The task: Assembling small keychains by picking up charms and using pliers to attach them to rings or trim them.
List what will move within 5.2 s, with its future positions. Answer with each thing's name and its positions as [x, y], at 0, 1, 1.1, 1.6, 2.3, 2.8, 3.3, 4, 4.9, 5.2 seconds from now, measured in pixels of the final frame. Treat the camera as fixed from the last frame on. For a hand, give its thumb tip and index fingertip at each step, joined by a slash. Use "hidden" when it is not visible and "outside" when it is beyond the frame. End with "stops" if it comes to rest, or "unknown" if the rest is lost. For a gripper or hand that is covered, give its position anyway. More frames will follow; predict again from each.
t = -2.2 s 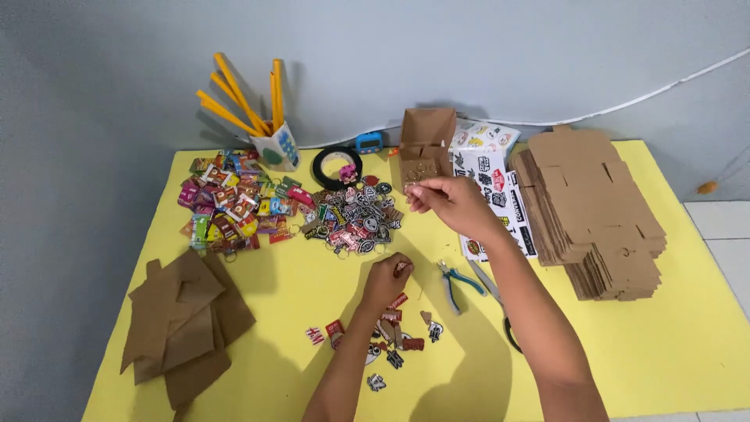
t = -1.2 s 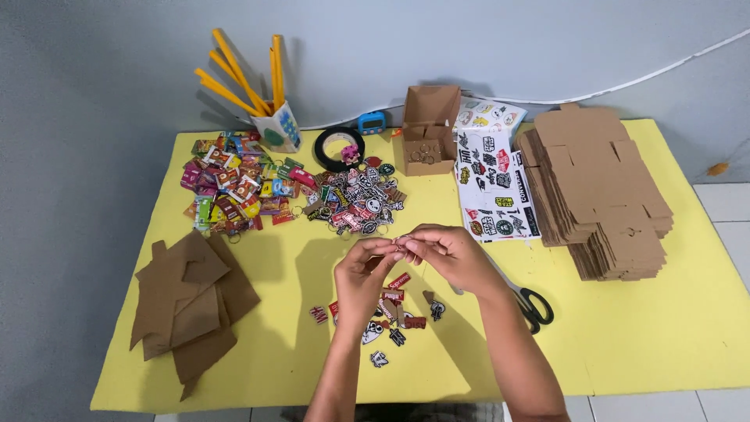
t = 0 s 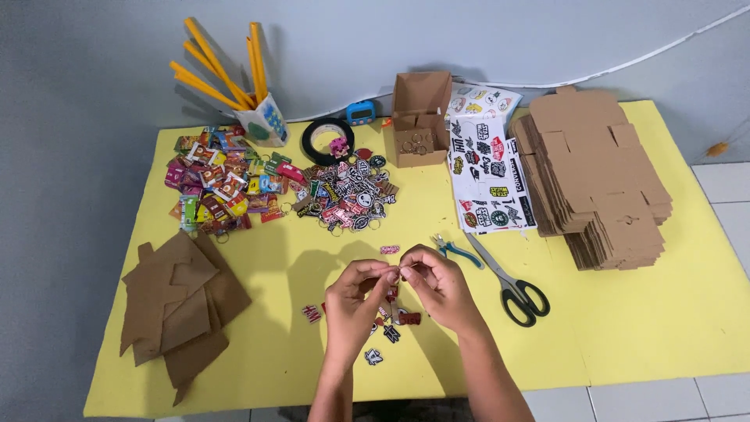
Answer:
blue-handled pliers: [450, 250] [450, 250] [450, 250] [450, 250] [450, 250] [450, 250] [450, 250] [446, 249] [422, 289] [420, 295]
small metal key ring with chain: [397, 271] [393, 272] [393, 272] [399, 279] [402, 285] [401, 285] [402, 286] [392, 288] stops
left hand: [392, 274]/[390, 270] [391, 278]/[387, 271] [391, 277]/[385, 271] [395, 279]/[388, 278] [398, 286]/[394, 281] [395, 285]/[399, 278] [397, 288]/[397, 280] [385, 285]/[388, 283] [378, 283]/[383, 283] [378, 284]/[382, 286]
right hand: [405, 269]/[401, 271] [404, 276]/[402, 275] [404, 276]/[401, 275] [403, 281]/[400, 285] [406, 280]/[402, 284] [405, 283]/[403, 289] [406, 285]/[400, 288] [429, 270]/[456, 238] [411, 306]/[417, 275] [408, 307]/[416, 273]

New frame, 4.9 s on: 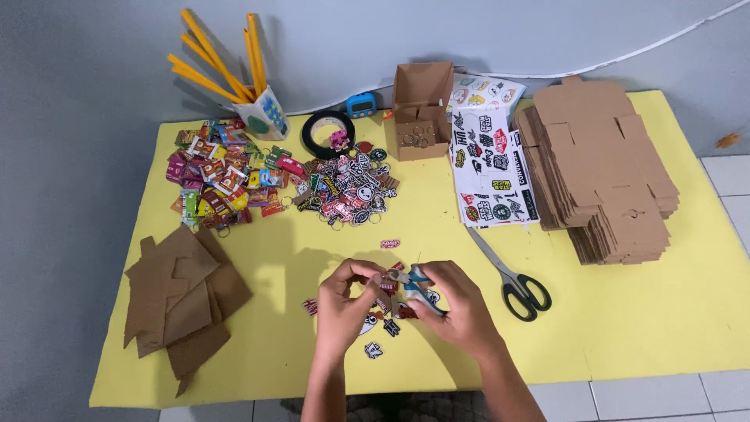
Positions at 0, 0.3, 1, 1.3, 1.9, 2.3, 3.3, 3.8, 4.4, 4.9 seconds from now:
blue-handled pliers: [416, 287] [415, 290] [415, 291] [415, 293] [415, 293] [413, 303] [422, 305] [432, 282] [459, 279] [445, 298]
pink and white logo charm: [390, 244] [390, 244] [390, 244] [390, 244] [390, 244] [390, 244] [390, 244] [390, 244] [394, 261] [399, 281]
small metal key ring with chain: [386, 278] [387, 280] [387, 282] [387, 285] [387, 284] [385, 296] [394, 306] [411, 277] [436, 275] [422, 290]
left hand: [377, 279]/[381, 278] [376, 280]/[380, 282] [379, 277]/[384, 279] [379, 281]/[384, 285] [378, 283]/[379, 278] [379, 293]/[365, 278] [393, 300]/[387, 277] [398, 274]/[396, 265] [394, 247]/[392, 244] [412, 285]/[409, 277]
right hand: [410, 302]/[416, 271] [407, 303]/[414, 269] [410, 303]/[411, 273] [411, 305]/[411, 275] [409, 304]/[413, 272] [410, 313]/[412, 280] [419, 316]/[419, 283] [428, 292]/[428, 266] [460, 290]/[458, 270] [445, 310]/[433, 282]

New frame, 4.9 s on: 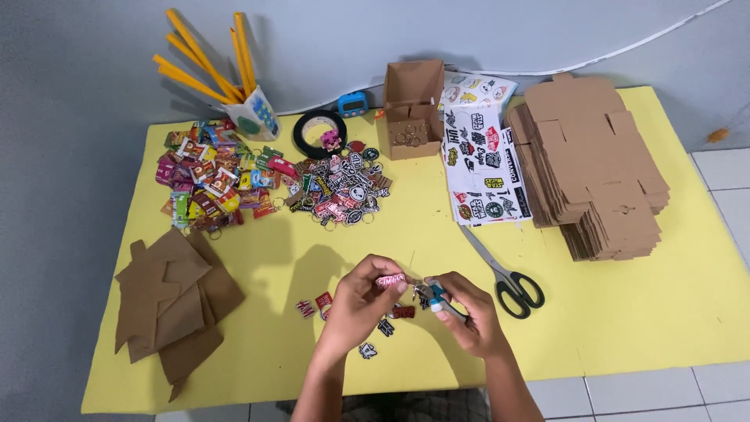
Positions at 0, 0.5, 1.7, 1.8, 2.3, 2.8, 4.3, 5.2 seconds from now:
blue-handled pliers: [437, 297] [427, 302] [419, 296] [419, 296] [421, 300] [419, 302] [418, 305] [417, 297]
pink and white logo charm: [390, 280] [381, 292] [372, 295] [371, 296] [371, 299] [367, 301] [369, 294] [394, 340]
small metal key ring with chain: [415, 290] [404, 297] [391, 294] [391, 294] [387, 301] [389, 295] [386, 304] [388, 295]
left hand: [404, 284]/[401, 277] [399, 297]/[394, 286] [387, 292]/[378, 279] [387, 290]/[373, 278] [387, 297]/[369, 282] [383, 298]/[365, 285] [384, 298]/[365, 279] [386, 289]/[376, 273]
right hand: [438, 308]/[426, 281] [429, 316]/[424, 285] [418, 308]/[418, 276] [417, 307]/[417, 276] [418, 312]/[419, 281] [415, 308]/[418, 281] [416, 311]/[419, 283] [416, 304]/[417, 279]

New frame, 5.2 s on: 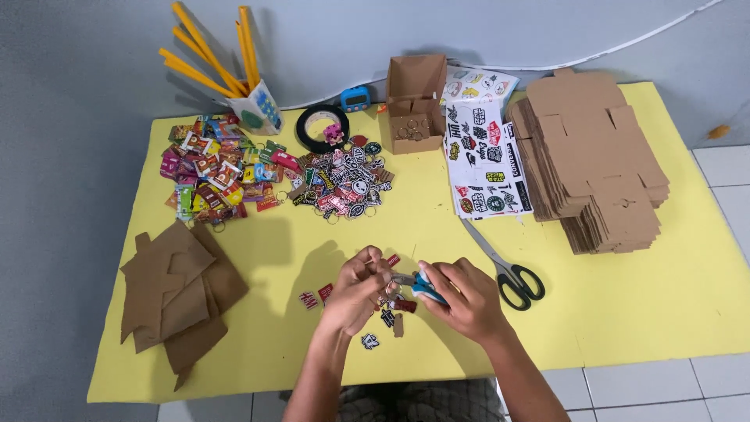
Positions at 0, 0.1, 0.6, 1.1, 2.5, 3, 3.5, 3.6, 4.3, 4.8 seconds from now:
blue-handled pliers: [422, 284] [424, 279] [433, 259] [436, 260] [431, 287] stops
pink and white logo charm: [398, 326] [398, 326] hidden hidden [392, 277] stops
small metal key ring with chain: [393, 282] [392, 276] [412, 253] [414, 251] [405, 278] stops
left hand: [391, 277]/[380, 262] [392, 274]/[381, 262] [413, 343]/[408, 318] [388, 313]/[404, 302] [384, 279]/[382, 271] [384, 272]/[381, 276] [396, 278]/[396, 274] stops
right hand: [420, 291]/[421, 266] [423, 286]/[424, 261] [430, 267]/[437, 244] [433, 267]/[440, 244] [428, 300]/[424, 269] [431, 302]/[421, 273] [433, 304]/[419, 277] stops

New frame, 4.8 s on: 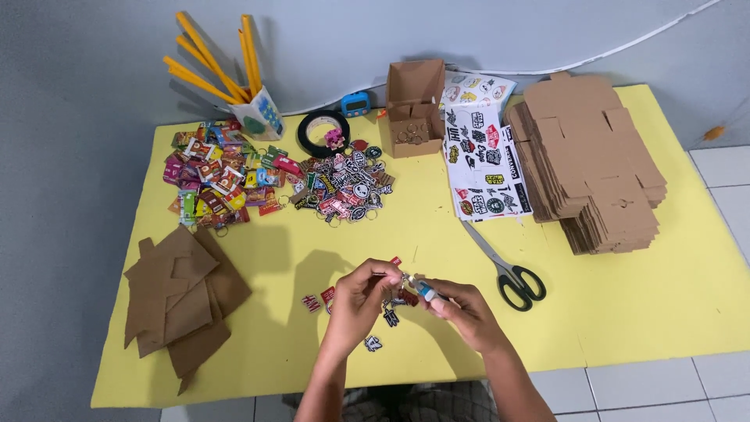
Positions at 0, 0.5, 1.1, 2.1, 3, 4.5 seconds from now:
blue-handled pliers: [427, 292] [424, 290] [423, 299] [422, 300] [416, 298] [407, 284]
small metal key ring with chain: [402, 281] [404, 276] [402, 288] [400, 288] [395, 283] [391, 267]
left hand: [395, 277]/[398, 280] [387, 272]/[398, 274] [386, 278]/[394, 286] [398, 287]/[393, 284] [373, 277]/[384, 288] [384, 269]/[382, 264]
right hand: [434, 303]/[415, 282] [426, 304]/[415, 275] [425, 311]/[409, 295] [420, 308]/[429, 277] [415, 310]/[417, 268] [403, 293]/[412, 262]

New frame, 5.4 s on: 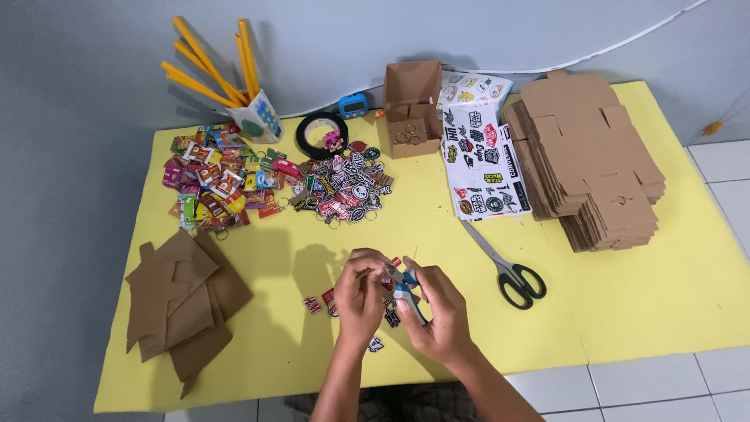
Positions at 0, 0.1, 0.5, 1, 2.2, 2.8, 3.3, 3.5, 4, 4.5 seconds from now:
blue-handled pliers: [405, 287] [405, 288] [402, 289] [399, 287] [411, 292] [416, 294] stops
small metal key ring with chain: [388, 271] [387, 271] [384, 273] [380, 271] [388, 282] [392, 283] [391, 284] [391, 286] stops
left hand: [375, 266]/[383, 266] [375, 267]/[382, 267] [372, 269]/[376, 271] [367, 268]/[372, 269] [378, 275]/[378, 273] [382, 279]/[382, 278] [380, 280]/[378, 280] [381, 282]/[380, 281] [385, 285]/[382, 282] [388, 286]/[385, 285]
right hand: [400, 300]/[406, 260] [400, 301]/[404, 259] [398, 302]/[404, 260] [396, 300]/[399, 260] [407, 304]/[407, 260] [412, 305]/[411, 258] [408, 308]/[405, 259] [409, 309]/[405, 259] [411, 306]/[407, 259] [419, 308]/[407, 262]

